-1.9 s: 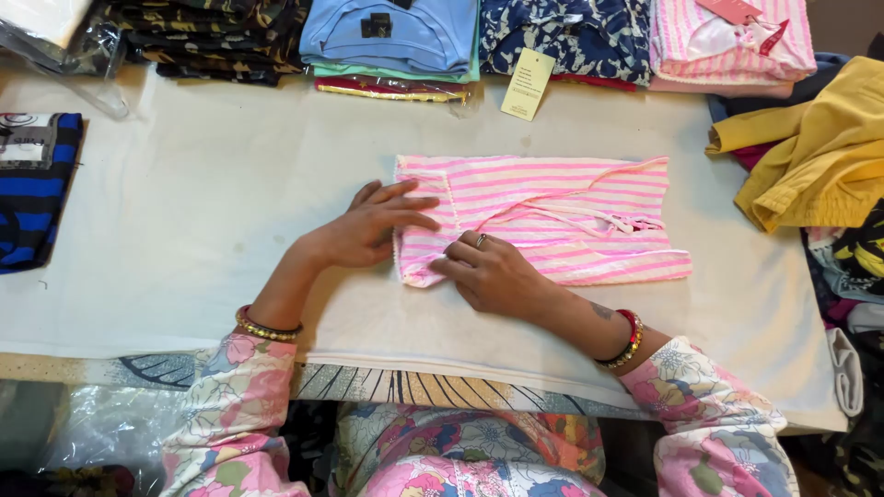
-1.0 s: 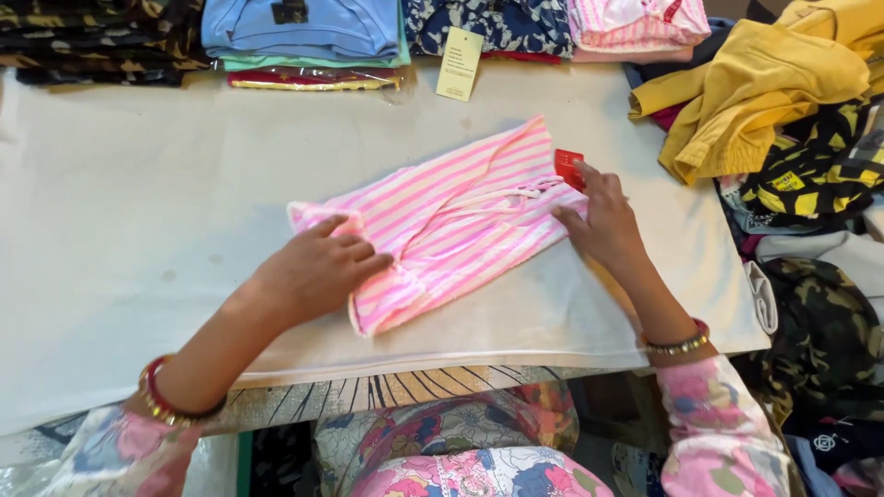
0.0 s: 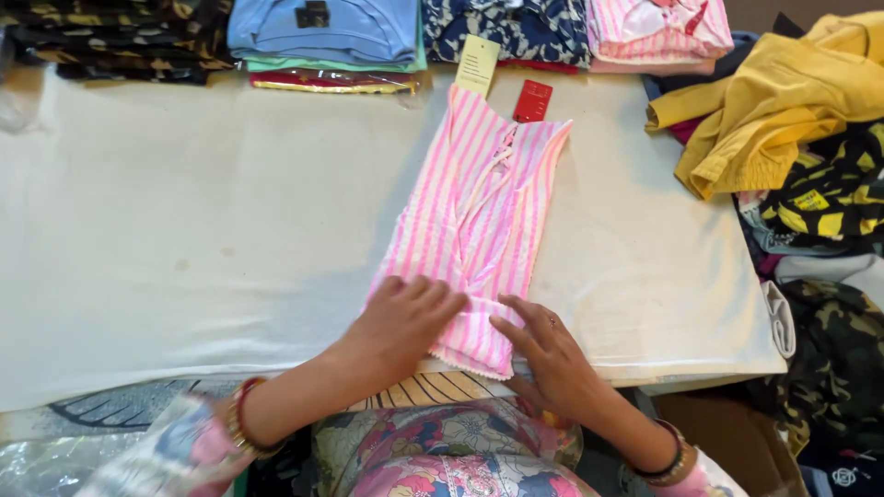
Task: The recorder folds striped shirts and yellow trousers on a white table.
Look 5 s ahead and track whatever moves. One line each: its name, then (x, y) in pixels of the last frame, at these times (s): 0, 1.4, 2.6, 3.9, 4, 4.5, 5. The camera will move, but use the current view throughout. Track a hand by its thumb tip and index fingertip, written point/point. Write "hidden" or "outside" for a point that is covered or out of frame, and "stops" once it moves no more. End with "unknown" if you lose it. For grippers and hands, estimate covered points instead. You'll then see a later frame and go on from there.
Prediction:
pink and white striped shirt: (472, 232) (484, 249) (481, 233) (481, 231) (480, 227) (482, 203) (479, 189)
left hand: (420, 341)/(460, 300) (441, 276)/(434, 259) (460, 200)/(448, 172) (456, 190)/(442, 170) (450, 182)/(442, 167) (438, 145)/(428, 130) (445, 126)/(426, 108)
right hand: (503, 383)/(492, 314) (553, 312)/(550, 284) (534, 214)/(543, 196) (529, 191)/(532, 177) (531, 187)/(534, 176) (534, 161)/(546, 144) (539, 146)/(549, 132)

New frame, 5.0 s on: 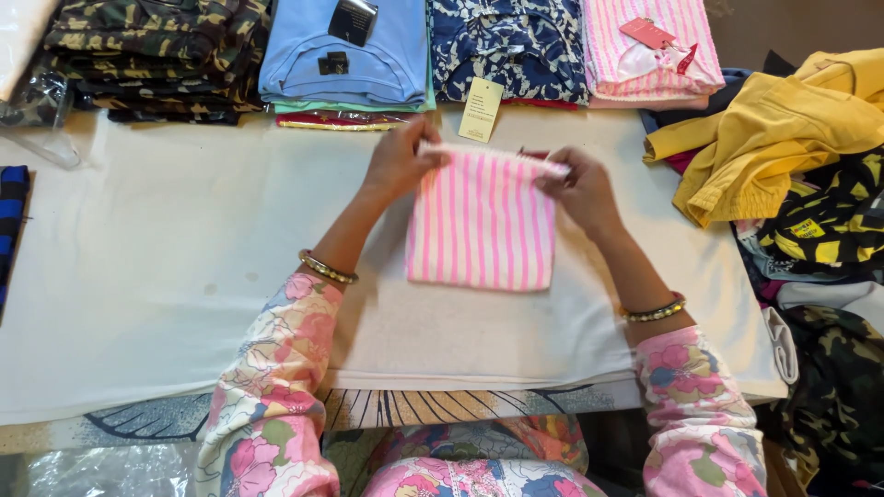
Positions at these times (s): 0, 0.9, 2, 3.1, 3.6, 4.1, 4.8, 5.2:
pink and white striped shirt: (482, 221) (491, 221) (491, 217) (491, 211) (555, 134) outside (657, 34) (657, 34)
yellow trousers: (778, 139) (778, 139) (778, 139) (778, 139) (778, 139) (778, 139) (778, 139) (813, 142)
left hand: (450, 162)/(432, 146) (478, 194)/(486, 172) (455, 306)/(466, 248) (446, 228)/(428, 141) (501, 181)/(522, 98) outside (604, 79)/(617, 11) (466, 267)/(488, 214)
right hand: (538, 180)/(548, 168) (507, 224)/(511, 175) (516, 309)/(521, 247) (535, 244)/(555, 159) (603, 191)/(601, 135) outside (737, 60)/(757, 23) (756, 197)/(800, 159)

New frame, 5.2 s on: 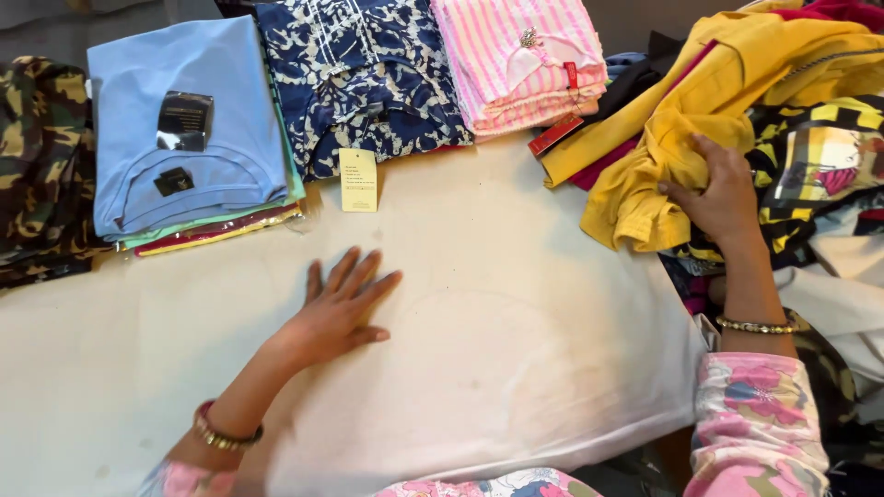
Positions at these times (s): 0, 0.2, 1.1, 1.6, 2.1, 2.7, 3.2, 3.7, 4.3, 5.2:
yellow and black striped shirt: (822, 166) (833, 175) (340, 320) (354, 305) (325, 334) (269, 323) (346, 223) (433, 296) (353, 294) (346, 296)
yellow trousers: (698, 131) (659, 158) stops
left hand: (387, 338)/(397, 274) (365, 365)/(371, 302) (273, 284)/(269, 249) (197, 285)/(172, 265) (196, 299)/(157, 285) (219, 279)/(201, 277) (199, 133)/(187, 101) (298, 75)/(303, 59) (254, 322)/(225, 286) (277, 402)/(257, 309)
right hand: (665, 185)/(697, 139) (765, 177)/(830, 161) (434, 374)/(409, 355) (549, 294)/(547, 260) (498, 278)/(507, 259) (400, 305)/(389, 276) (544, 152)/(541, 150) (498, 331)/(482, 325) (467, 174)/(468, 159) (512, 292)/(498, 254)

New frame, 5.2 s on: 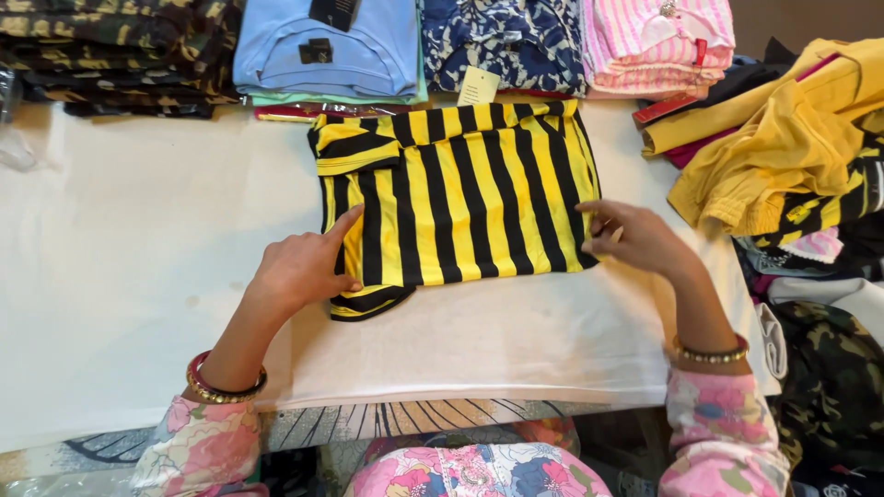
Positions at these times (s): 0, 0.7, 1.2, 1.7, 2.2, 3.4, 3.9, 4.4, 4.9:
yellow and black striped shirt: (459, 200) (446, 200) (431, 228) (436, 222) (440, 219) (436, 218) (447, 193) (445, 184) (445, 179)
left hand: (355, 291)/(355, 203) (306, 268)/(316, 227) (287, 318)/(297, 301) (335, 158)/(334, 144) (331, 135)/(332, 135) (312, 370)/(334, 332) (309, 272)/(312, 255) (317, 249)/(309, 173) (298, 229)/(299, 181)
right hand: (585, 249)/(579, 212) (591, 285)/(577, 247) (590, 333)/(584, 310) (563, 163)/(550, 133) (579, 109)/(584, 98) (577, 331)/(564, 304) (607, 255)/(599, 247) (585, 253)/(581, 205) (591, 261)/(584, 233)

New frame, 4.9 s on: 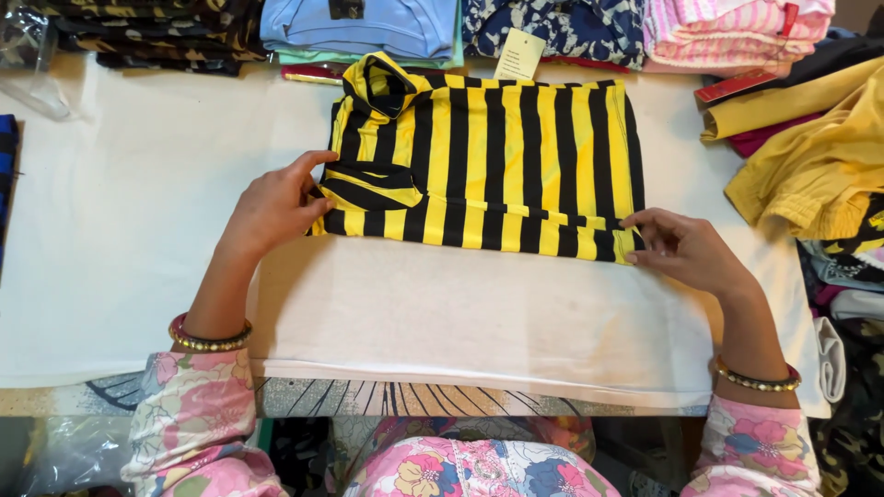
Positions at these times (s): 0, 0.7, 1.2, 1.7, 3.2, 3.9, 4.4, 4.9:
yellow and black striped shirt: (481, 166) (478, 169) (475, 221) (464, 224) (471, 213) (464, 210) (466, 229) (474, 227)
left hand: (331, 207)/(335, 159) (336, 222)/(359, 208) (317, 292)/(354, 269) (325, 112)/(346, 102) (361, 123)/(339, 82) (343, 94)/(343, 76) (313, 176)/(342, 155) (344, 155)/(335, 143)
right hand: (629, 262)/(624, 231) (617, 247)/(609, 239) (638, 309)/(626, 296) (428, 171)/(417, 164) (573, 133)/(575, 119) (581, 136)/(585, 122) (620, 187)/(602, 183) (603, 176)/(606, 164)

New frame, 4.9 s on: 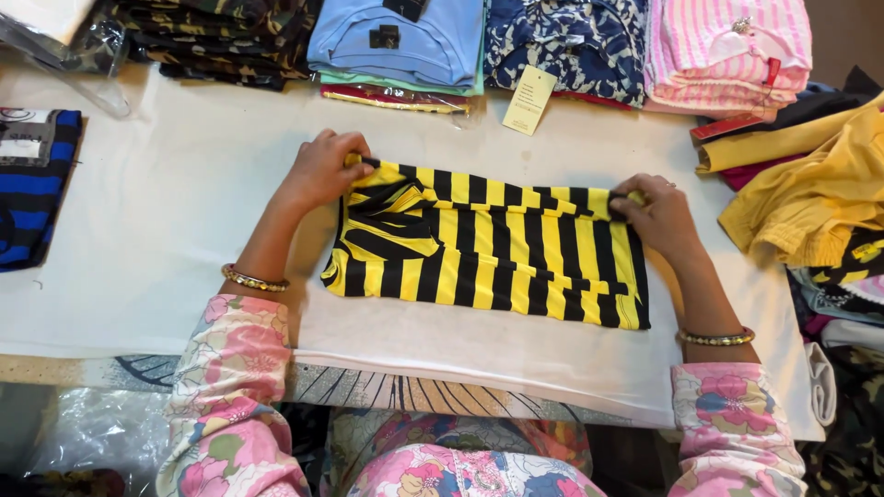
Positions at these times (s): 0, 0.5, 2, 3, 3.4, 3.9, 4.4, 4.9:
yellow and black striped shirt: (490, 246) (493, 220) (491, 223) (479, 217) (463, 206) (420, 203) (400, 201) (454, 163)
left hand: (370, 172)/(363, 160) (405, 162)/(405, 141) (391, 167)/(389, 170) (618, 303)/(632, 292) (575, 267)/(581, 265) (357, 243)/(366, 229) (349, 234)/(325, 202) (375, 181)/(368, 163)
right hand: (616, 203)/(620, 191) (637, 189)/(628, 166) (623, 212)/(610, 210) (621, 188)/(633, 173) (604, 188)/(581, 173) (400, 127)/(395, 114) (359, 135)/(354, 121) (557, 116)/(561, 92)

